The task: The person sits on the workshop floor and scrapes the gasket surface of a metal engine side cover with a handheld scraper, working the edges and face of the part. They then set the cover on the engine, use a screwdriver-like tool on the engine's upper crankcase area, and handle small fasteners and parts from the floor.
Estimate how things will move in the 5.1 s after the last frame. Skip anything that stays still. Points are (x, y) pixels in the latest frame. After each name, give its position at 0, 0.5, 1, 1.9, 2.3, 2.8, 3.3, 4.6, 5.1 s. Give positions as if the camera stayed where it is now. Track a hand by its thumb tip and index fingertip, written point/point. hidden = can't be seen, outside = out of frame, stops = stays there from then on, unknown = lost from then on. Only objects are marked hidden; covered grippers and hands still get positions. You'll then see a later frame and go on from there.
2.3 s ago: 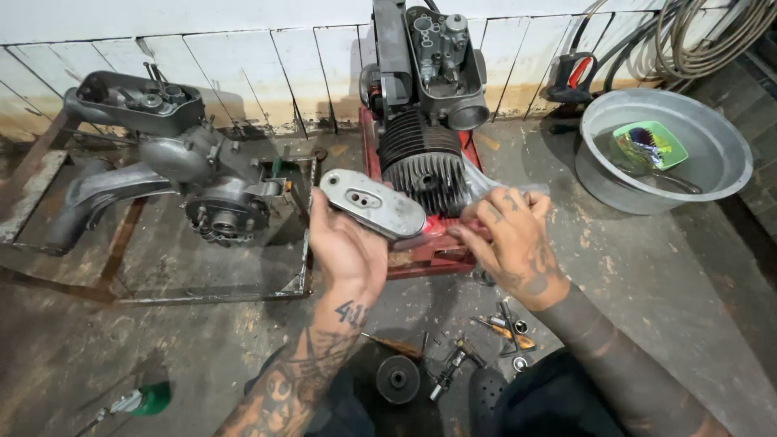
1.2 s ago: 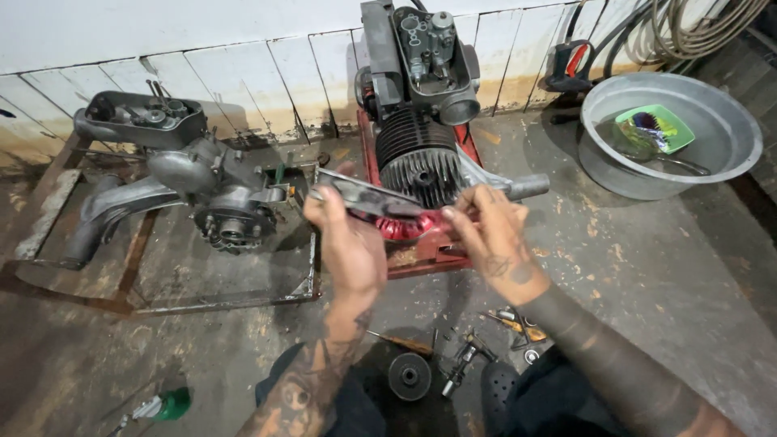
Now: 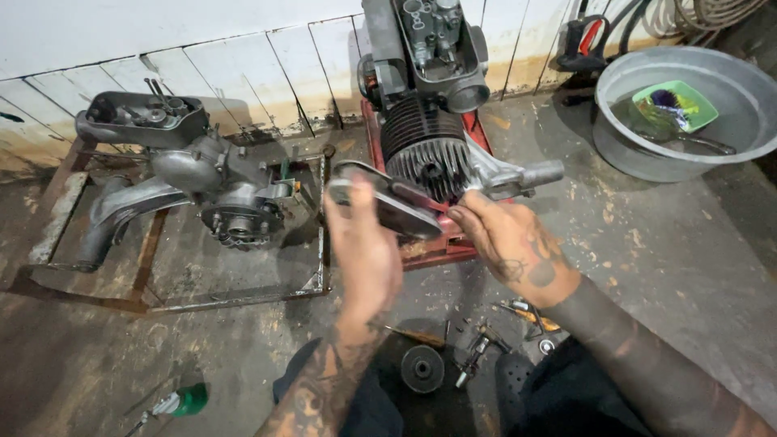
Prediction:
oval metal engine cover: (385, 202) (388, 201) (408, 206) (441, 233) (448, 220) (415, 189) (365, 178) (444, 265) (453, 271)
red-handled brush: (427, 203) (438, 202) (450, 196) (474, 218) (484, 205) (524, 184) (477, 199) (490, 230) (482, 248)
left hand: (359, 174)/(359, 166) (362, 186)/(360, 184) (460, 218)/(410, 174) (427, 252)/(452, 200) (439, 243)/(450, 181) (417, 199)/(413, 166) (365, 188)/(367, 175) (450, 295)/(452, 250) (438, 299)/(442, 252)
right hand: (461, 209)/(463, 231) (463, 205)/(479, 218) (473, 202)/(478, 222) (474, 230)/(469, 232) (458, 242)/(469, 218) (480, 205)/(482, 183) (491, 213)/(471, 216) (513, 229)/(490, 234) (495, 246)/(485, 248)

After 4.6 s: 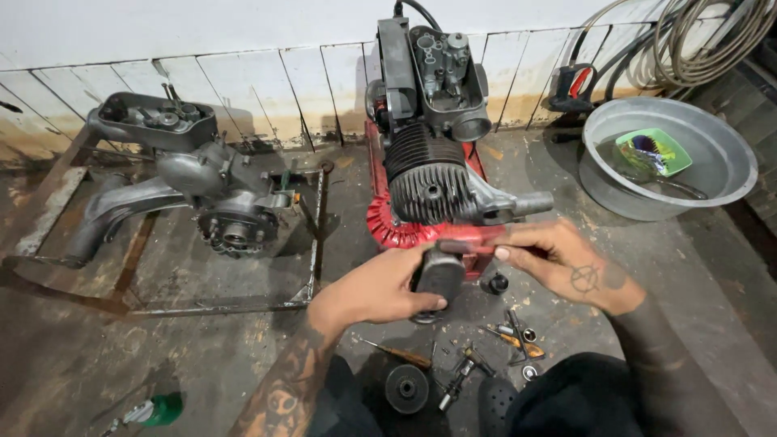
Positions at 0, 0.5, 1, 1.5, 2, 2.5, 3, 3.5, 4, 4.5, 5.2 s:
oval metal engine cover: (437, 279) (444, 287) (451, 268) (437, 213) (414, 200) (427, 226) (446, 276) (442, 244) (447, 257) (455, 260) (419, 203)
red-handled brush: (482, 249) (473, 266) (481, 239) (514, 206) (494, 203) (486, 222) (470, 251) (488, 228) (472, 238) (485, 249) (511, 210)
left hand: (441, 307)/(445, 266) (427, 313)/(434, 268) (441, 301)/(441, 260) (434, 239)/(428, 212) (405, 219)/(409, 198) (424, 249)/(427, 221) (451, 298)/(456, 272) (434, 270)/(432, 212) (453, 276)/(442, 221) (469, 271)/(434, 216) (409, 218)/(393, 185)
right hand: (503, 249)/(482, 253) (486, 265)/(476, 267) (467, 279)/(464, 248) (473, 230)/(484, 198) (500, 217)/(482, 209) (488, 232)/(476, 216) (482, 256)/(462, 246) (498, 236)/(478, 218) (492, 248)/(469, 225) (478, 277)/(468, 249) (523, 214)/(498, 200)

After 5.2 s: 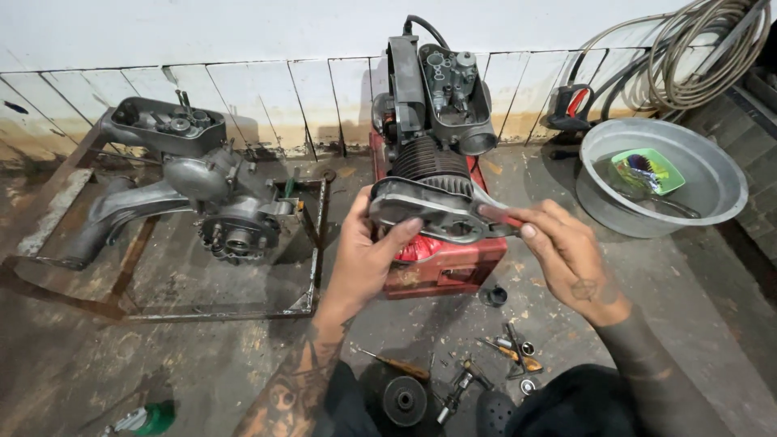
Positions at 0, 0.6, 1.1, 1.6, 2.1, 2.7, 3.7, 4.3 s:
oval metal engine cover: (427, 212) (434, 220) (464, 251) (448, 267) (456, 258) (439, 245) (423, 254) (437, 264)
red-handled brush: (515, 222) (506, 222) (497, 231) (491, 253) (508, 236) (524, 226) (504, 235) (481, 248)
left hand: (418, 226)/(403, 194) (429, 237)/(413, 201) (470, 271)/(460, 231) (441, 291)/(444, 256) (451, 286)/(455, 246) (457, 267)/(439, 233) (416, 223)/(430, 220) (434, 229)/(454, 231)
right hand: (526, 226)/(502, 212) (517, 228)/(501, 217) (507, 236)/(494, 227) (501, 260)/(493, 245) (520, 241)/(506, 242) (530, 228)/(518, 235) (511, 238)/(507, 228) (492, 253)/(493, 244)

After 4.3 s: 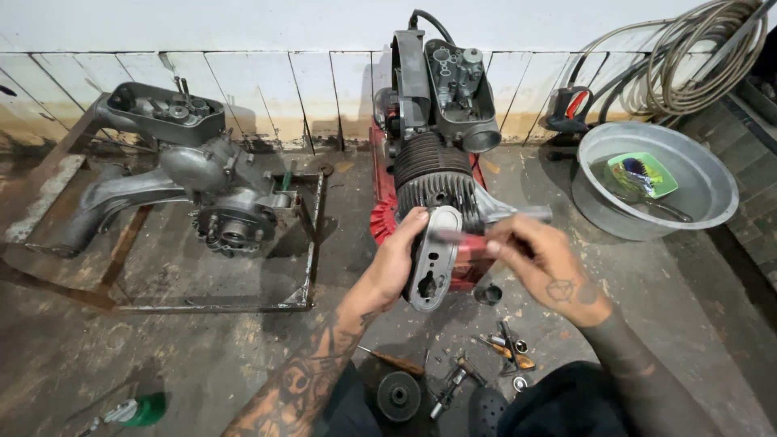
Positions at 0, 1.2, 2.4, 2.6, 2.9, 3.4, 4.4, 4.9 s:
oval metal engine cover: (433, 257) (409, 235) (423, 248) (425, 253) (430, 253) (435, 258) (426, 258) (416, 256)
red-handled brush: (477, 242) (450, 278) (463, 246) (450, 272) (449, 275) (489, 225) (464, 259) (458, 251)
left hand: (431, 222)/(451, 224) (382, 189)/(413, 201) (395, 196)/(437, 202) (402, 199)/(439, 205) (416, 203)/(443, 208) (427, 215)/(447, 215) (412, 216)/(427, 211) (392, 205)/(429, 218)
right hand: (489, 246)/(489, 237) (459, 276)/(456, 269) (475, 251)/(482, 241) (468, 271)/(467, 262) (463, 275)/(465, 264) (496, 230)/(504, 218) (475, 262)/(475, 245) (471, 253)/(475, 241)

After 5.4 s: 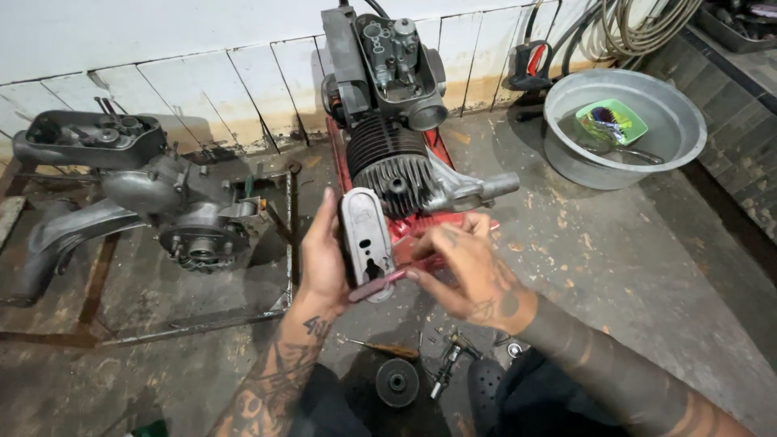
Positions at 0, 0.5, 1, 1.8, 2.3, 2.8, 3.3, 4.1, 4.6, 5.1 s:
oval metal engine cover: (367, 244) (358, 240) (355, 241) (357, 248) (365, 253) (373, 261) (375, 263) (377, 257) (359, 244) (392, 261)
red-handled brush: (398, 274) (411, 251) (414, 247) (453, 223) (440, 283) (411, 314) (408, 316) (409, 310) (404, 315) (430, 282)
left hand: (320, 192)/(373, 201) (308, 185)/(365, 199) (301, 190)/(367, 198) (305, 184)/(376, 199) (328, 191)/(384, 203) (347, 210)/(396, 212) (350, 212)/(399, 212) (349, 203)/(399, 209) (324, 192)/(372, 194) (389, 203)/(418, 233)
right hand: (403, 270)/(409, 257) (429, 250)/(440, 236) (427, 249)/(437, 237) (452, 227)/(460, 218) (444, 279)/(437, 248) (419, 312)/(387, 262) (419, 314)/(390, 263) (412, 307)/(387, 260) (418, 319)/(373, 260) (448, 280)/(440, 259)

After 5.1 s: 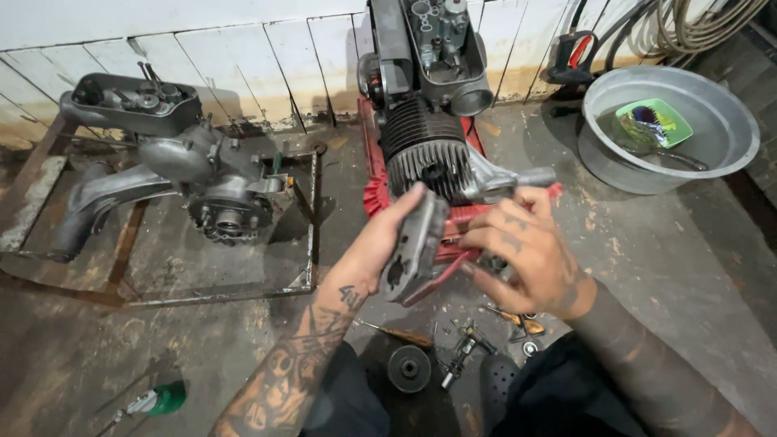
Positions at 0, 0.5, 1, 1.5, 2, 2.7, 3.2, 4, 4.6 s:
oval metal engine cover: (413, 246) (416, 256) (404, 247) (418, 243) (425, 251) (418, 240) (424, 247) (432, 259) (419, 244)
red-handled brush: (452, 269) (453, 264) (494, 214) (460, 230) (447, 247) (463, 210) (486, 207) (473, 217) (456, 242)
left hand: (413, 187)/(441, 219) (439, 194)/(441, 230) (419, 193)/(429, 201) (406, 173)/(442, 204) (418, 195)/(444, 203) (412, 192)/(435, 188) (415, 198)/(445, 195) (427, 207)/(453, 204) (394, 187)/(421, 188)
right hand: (470, 269)/(464, 247) (464, 258)/(468, 245) (505, 210)/(509, 196) (471, 228)/(476, 212) (453, 242)/(457, 228) (476, 212)/(479, 195) (495, 204)/(499, 194) (483, 218)/(487, 207) (471, 238)/(471, 228)

